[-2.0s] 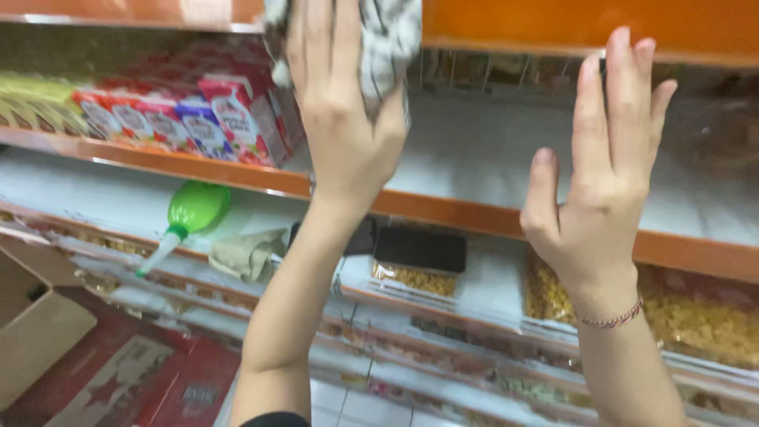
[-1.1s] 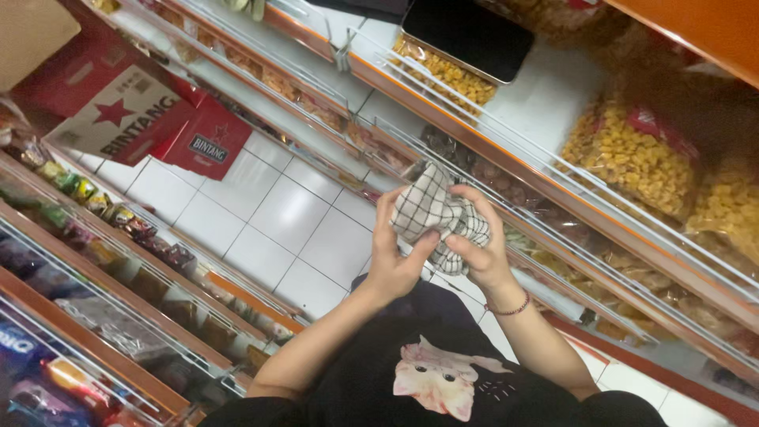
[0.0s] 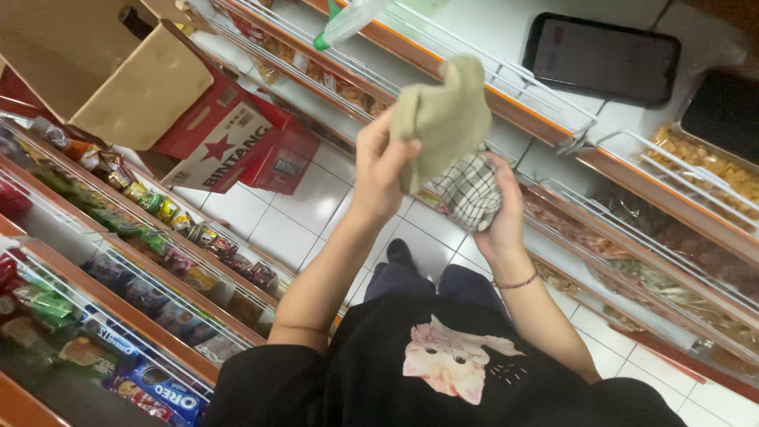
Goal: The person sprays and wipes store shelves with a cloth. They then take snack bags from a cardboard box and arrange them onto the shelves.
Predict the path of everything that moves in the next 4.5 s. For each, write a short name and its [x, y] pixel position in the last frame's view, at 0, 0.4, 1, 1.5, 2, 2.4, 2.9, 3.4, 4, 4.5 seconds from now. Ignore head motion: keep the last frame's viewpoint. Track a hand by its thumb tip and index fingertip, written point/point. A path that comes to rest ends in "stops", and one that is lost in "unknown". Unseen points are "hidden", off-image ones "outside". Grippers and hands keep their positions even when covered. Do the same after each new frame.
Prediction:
white checkered cloth: [468, 192] [421, 121] [408, 115] [329, 111] [194, 183] [111, 137] outside outside [176, 42] [163, 63]
pale green cloth: [442, 121] [436, 179] [421, 163] [315, 169] [217, 175] [135, 138] [14, 82] [95, 36] [138, 78] [111, 75]
green spray bottle: [362, 9] [362, 9] outside [257, 155] [84, 207] outside outside outside [104, 60] [122, 64]
left hand: [412, 142]/[426, 107] [395, 173]/[395, 164] [337, 34]/[355, 38] [169, 185]/[187, 186] [37, 215]/[30, 208] outside outside outside [103, 50]/[111, 43] [112, 61]/[126, 51]
right hand: [508, 169]/[483, 151] [454, 161]/[441, 135] [423, 155]/[426, 129] [343, 133]/[327, 129] [195, 180]/[187, 187] [103, 139]/[95, 153] outside [36, 18]/outside [103, 50]/[108, 41] [83, 59]/[89, 55]

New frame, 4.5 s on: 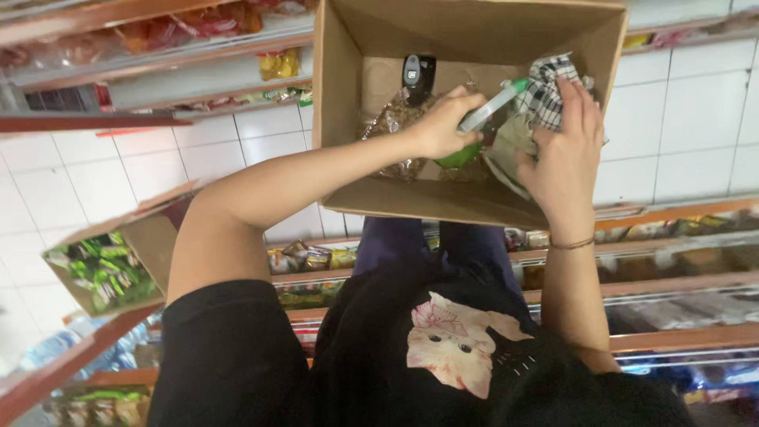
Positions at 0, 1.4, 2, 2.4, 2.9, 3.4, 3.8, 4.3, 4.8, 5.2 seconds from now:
white checkered cloth: [549, 90] [487, 139] stops
pale green cloth: [512, 152] [439, 74] [217, 11] [235, 8] outside hidden [329, 247] [423, 336] [330, 183] [389, 191]
green spray bottle: [465, 136] hidden [506, 72] stops
clear bag of brown nuts: [391, 128] [391, 128] [419, 141] [417, 142] [428, 113] [470, 152] [460, 161] [536, 131] [464, 136] [475, 102]
left hand: [482, 138]/[484, 114] [446, 126]/[460, 103] [326, 98]/[337, 66] [315, 80]/[334, 63] [348, 100]/[360, 51] [448, 132]/[474, 79] [442, 99]/[443, 43] [431, 228]/[464, 230] [410, 187]/[397, 143] [405, 200]/[429, 195]
right hand: [524, 154]/[533, 143] [473, 88]/[475, 60] [410, 136]/[421, 134] [417, 127]/[423, 129] [457, 143]/[458, 106] [483, 190]/[485, 132] [506, 208]/[483, 140] [643, 204]/[612, 137] [522, 162]/[535, 106] [532, 136]/[513, 84]

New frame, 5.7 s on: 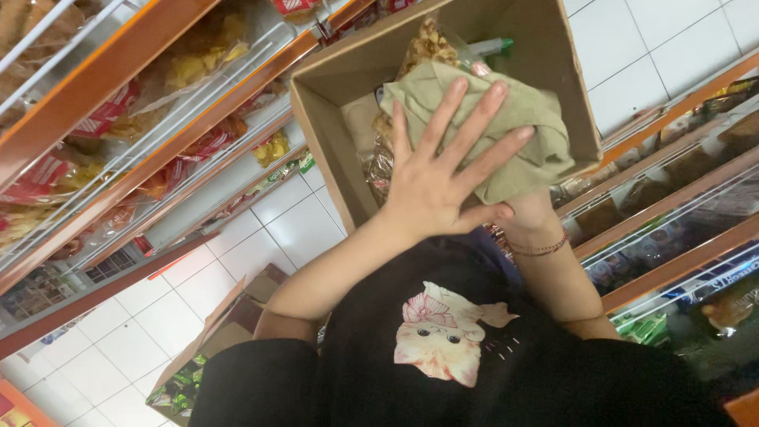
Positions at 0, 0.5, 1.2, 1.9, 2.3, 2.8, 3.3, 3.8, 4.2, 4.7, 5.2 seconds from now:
white checkered cloth: [483, 123] [483, 123] [483, 123] [495, 116] [629, 147] [568, 164] [433, 137] [402, 160] [477, 207] [537, 170] [417, 66]
pale green cloth: [492, 128] [517, 104] [451, 149] [427, 156] stops
clear bag of brown nuts: [433, 59] [498, 45] [624, 148] [633, 169] [654, 182] [651, 170] [592, 125] [522, 116] [538, 134] [435, 110] [535, 154]
left hand: [510, 205]/[508, 133] [489, 165]/[512, 120] [425, 160]/[425, 144] [467, 123]/[503, 84] [584, 202]/[641, 104] [573, 223]/[602, 176] [459, 186]/[465, 148] [469, 179]/[462, 158] [448, 240]/[505, 233] [529, 215]/[565, 191] [443, 103]/[432, 86]
right hand: [513, 169]/[499, 84] [583, 106]/[525, 90] [672, 176]/[688, 121] [684, 193]/[687, 151] [636, 173]/[626, 119] [668, 145]/[629, 86] [664, 166]/[688, 69] [542, 138]/[534, 97] [570, 137]/[505, 126] [545, 160]/[517, 121] [610, 166]/[572, 130]

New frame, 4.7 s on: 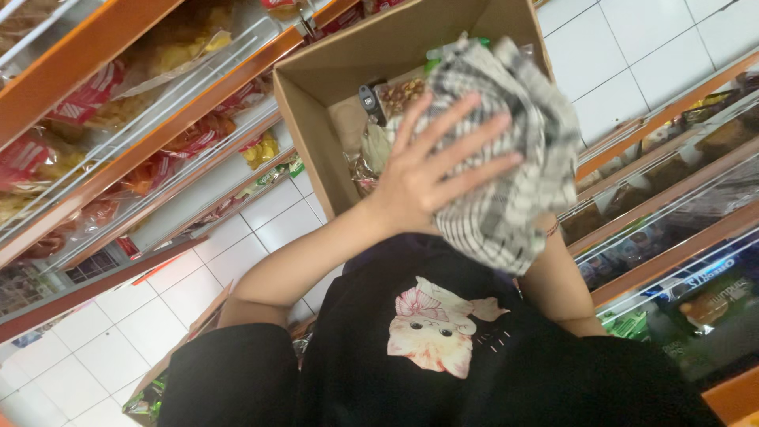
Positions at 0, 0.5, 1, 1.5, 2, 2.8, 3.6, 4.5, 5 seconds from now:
white checkered cloth: [508, 154] [397, 59] [407, 104] [414, 140] stops
clear bag of brown nuts: [409, 95] [505, 138] [453, 150] [226, 239] outside outside outside outside outside
left hand: [494, 189]/[523, 160] [416, 88]/[407, 73] [393, 153]/[392, 125] [149, 259]/[128, 236] outside outside outside outside outside
right hand: [513, 142]/[488, 107] [575, 149]/[538, 114] [514, 147]/[463, 83] [275, 222]/[264, 200] [24, 329]/[24, 285] outside outside outside outside

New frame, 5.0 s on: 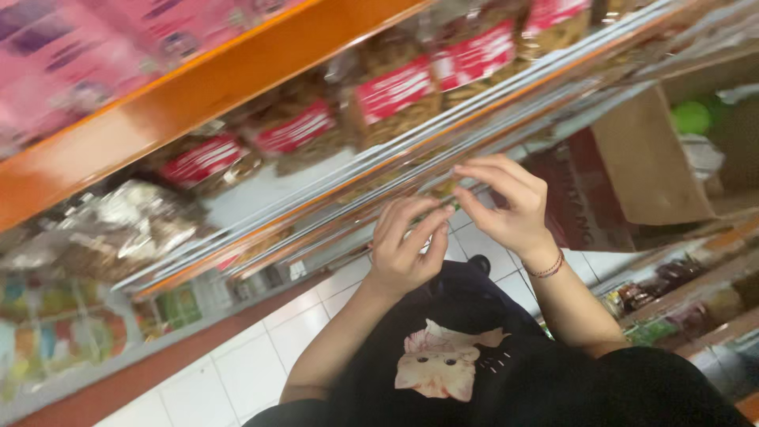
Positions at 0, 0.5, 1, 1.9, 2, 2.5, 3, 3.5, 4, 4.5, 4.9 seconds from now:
white checkered cloth: [702, 157] [702, 157] [727, 147] [689, 155] stops
red-labeled bag of snack sticks: hidden [697, 185] [697, 185] [697, 185] [694, 181] outside outside outside outside [654, 41] [593, 2]
left hand: [442, 226]/[446, 211] [720, 198]/[754, 188] [738, 162]/[755, 153] [681, 166]/[687, 159] [683, 166]/[688, 162] outside outside outside outside/[754, 56] [581, 93]/[586, 51] [544, 52]/[526, 29]
right hand: [455, 188]/[460, 167] outside outside outside outside outside outside outside [691, 156]/[684, 126] [614, 72]/[655, 23] [587, 28]/outside

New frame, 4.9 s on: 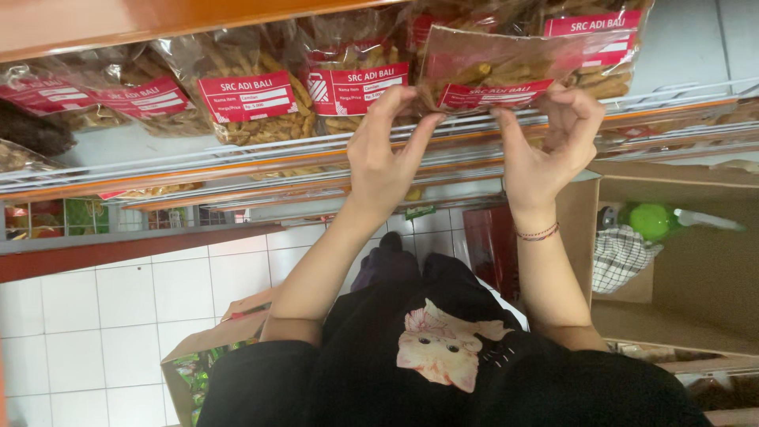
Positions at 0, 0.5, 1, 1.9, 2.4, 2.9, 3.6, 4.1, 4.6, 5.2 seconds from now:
pale green cloth: hidden hidden hidden hidden hidden hidden [717, 292] [656, 286] [618, 281] outside
clear bag of brown nuts: [553, 273] [553, 273] [553, 273] [553, 273] [550, 282] [594, 273] outside outside outside hidden
red-labeled bag of snack sticks: [496, 81] [476, 55] [478, 57] hidden hidden hidden hidden hidden hidden hidden
left hand: [435, 112]/[408, 82] [436, 103]/[416, 66] [441, 121]/[434, 95] [637, 271]/[653, 269] [579, 291]/[599, 293] [607, 275]/[620, 279] [742, 240]/[731, 240] [584, 301]/[595, 307] [602, 270]/[596, 264] outside
right hand: [499, 103]/[551, 91] [491, 96]/[527, 67] [497, 96]/[534, 66] outside [751, 294]/outside outside outside outside outside outside

